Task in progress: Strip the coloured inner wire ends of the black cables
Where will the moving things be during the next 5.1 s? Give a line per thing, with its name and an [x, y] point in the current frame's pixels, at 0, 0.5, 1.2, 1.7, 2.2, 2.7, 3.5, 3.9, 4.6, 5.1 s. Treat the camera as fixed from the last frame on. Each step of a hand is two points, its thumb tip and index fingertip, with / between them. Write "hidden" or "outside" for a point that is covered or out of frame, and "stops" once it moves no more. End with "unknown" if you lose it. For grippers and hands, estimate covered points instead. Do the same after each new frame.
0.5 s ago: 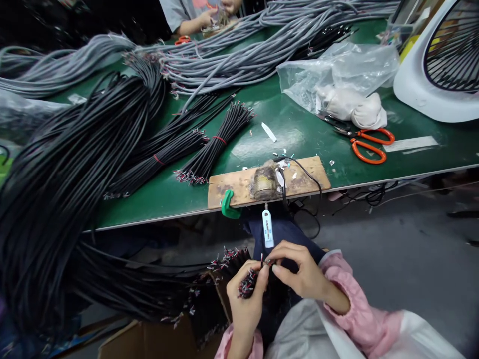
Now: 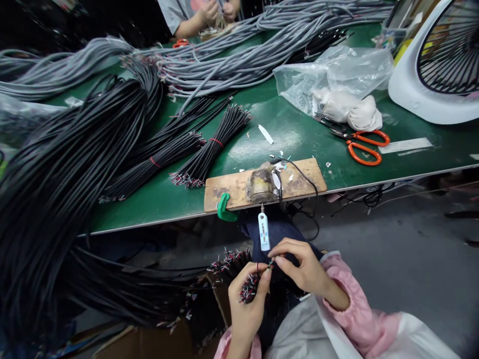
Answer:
left hand: [268, 269]/[270, 274] [267, 268]/[269, 284] [265, 268]/[266, 283] [261, 268]/[264, 284] [260, 267]/[264, 283] [260, 267]/[264, 281] [265, 264]/[267, 280] [260, 265]/[263, 280] stops
right hand: [275, 259]/[267, 260] [268, 266]/[267, 269] [266, 263]/[262, 267] [264, 267]/[262, 269] [265, 262]/[265, 270] [267, 261]/[265, 257] [272, 260]/[265, 255] [271, 261]/[264, 255] [271, 267]/[269, 278] [265, 261]/[262, 266]

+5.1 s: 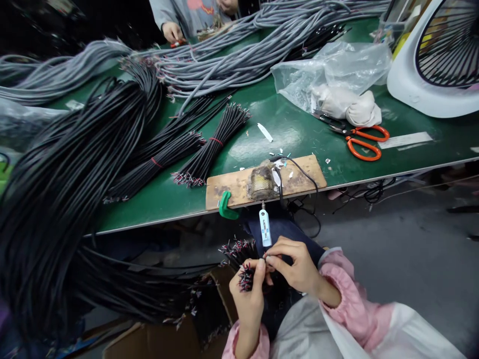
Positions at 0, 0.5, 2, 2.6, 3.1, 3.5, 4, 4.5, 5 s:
bundle of short black cables with coloured wire ends: [244, 264] [241, 266] [238, 249] [240, 254] [248, 267] [248, 274] [244, 273] [244, 275] [247, 271]
left hand: [262, 259]/[267, 273] [258, 263]/[261, 274] [266, 248]/[264, 256] [267, 255]/[265, 261] [268, 267]/[271, 273] [264, 278]/[266, 278] [258, 275]/[266, 273] [265, 274]/[269, 279] [267, 272]/[271, 284]
right hand: [267, 256]/[264, 261] [264, 260]/[264, 262] [264, 221]/[265, 239] [268, 259]/[272, 259] [267, 260]/[271, 265] [262, 258]/[253, 258] [261, 252]/[258, 258] [262, 274]/[258, 273] [267, 267]/[265, 273]

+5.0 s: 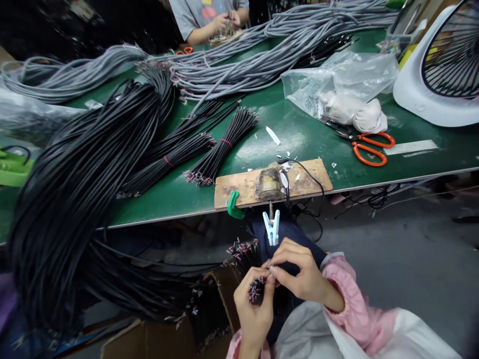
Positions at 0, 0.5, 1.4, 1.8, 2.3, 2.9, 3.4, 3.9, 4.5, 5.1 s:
bundle of short black cables with coloured wire ends: [251, 270] [251, 273] [254, 274] [258, 276] [252, 275] [254, 276] [253, 276] [254, 268] [251, 262] [249, 255]
left hand: [271, 272]/[275, 284] [269, 272]/[273, 284] [273, 273]/[276, 283] [282, 278]/[282, 289] [276, 276]/[277, 286] [276, 278]/[278, 288] [275, 277]/[277, 288] [274, 273]/[275, 281] [269, 269]/[271, 280] [267, 265]/[268, 274]
right hand: [272, 267]/[270, 272] [269, 267]/[269, 272] [271, 266]/[278, 273] [273, 264]/[287, 276] [271, 265]/[279, 277] [279, 264]/[282, 272] [277, 274]/[275, 274] [277, 267]/[275, 276] [266, 273]/[262, 264] [270, 263]/[271, 267]

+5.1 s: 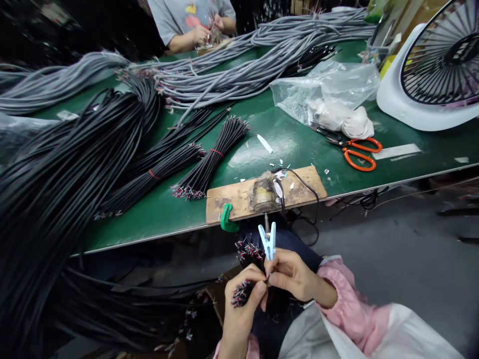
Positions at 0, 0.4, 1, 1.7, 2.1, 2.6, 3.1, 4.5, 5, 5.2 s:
bundle of short black cables with coloured wire ends: [246, 272] [234, 280] [232, 277] [237, 282] [232, 275] [242, 277] [238, 282] [238, 269] [250, 274] [249, 270]
left hand: [265, 280]/[266, 290] [264, 283]/[264, 291] [266, 273]/[267, 279] [269, 278]/[272, 283] [265, 267]/[267, 274] [266, 280]/[269, 291] [267, 281]/[270, 287] [269, 266]/[271, 274] [271, 274]/[273, 290] [264, 271]/[267, 277]
right hand: [269, 280]/[270, 282] [267, 261]/[259, 273] [277, 233]/[280, 248] [269, 271]/[272, 266] [276, 225]/[249, 243] [267, 289]/[264, 280] [273, 262]/[275, 268] [278, 222]/[267, 250] [270, 274]/[266, 275] [267, 262]/[268, 264]

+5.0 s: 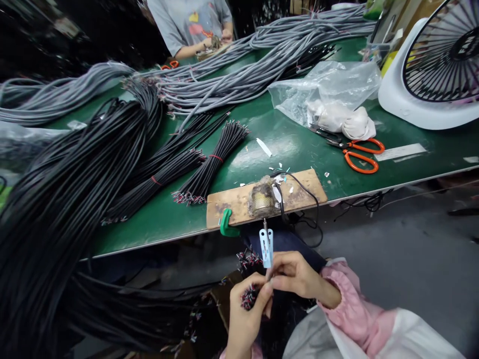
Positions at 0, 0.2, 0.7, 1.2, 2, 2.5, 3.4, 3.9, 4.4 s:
bundle of short black cables with coloured wire ends: [250, 279] [249, 275] [259, 285] [259, 298] [250, 286] [250, 289] [252, 286] [256, 287] [253, 293]
left hand: [271, 279]/[273, 295] [264, 276]/[267, 282] [268, 291]/[273, 299] [286, 307]/[288, 316] [270, 288]/[274, 300] [270, 288]/[268, 311] [271, 286]/[277, 300] [277, 291]/[280, 303] [270, 293]/[277, 308]
right hand: [270, 281]/[265, 280] [267, 267]/[269, 269] [273, 272]/[269, 263] [264, 276]/[257, 279] [270, 283]/[268, 283] [271, 287]/[273, 291] [268, 282]/[271, 283] [274, 274]/[277, 283] [275, 281]/[266, 287]

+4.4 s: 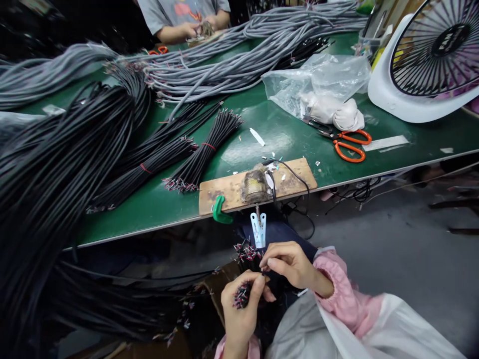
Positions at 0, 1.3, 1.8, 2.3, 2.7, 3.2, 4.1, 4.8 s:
right hand: [266, 262]/[258, 269] [264, 268]/[260, 272] [265, 269]/[259, 273] [261, 270]/[259, 271] [261, 269]/[264, 274] [262, 271]/[262, 277] [266, 263]/[259, 269] [265, 266]/[261, 272]

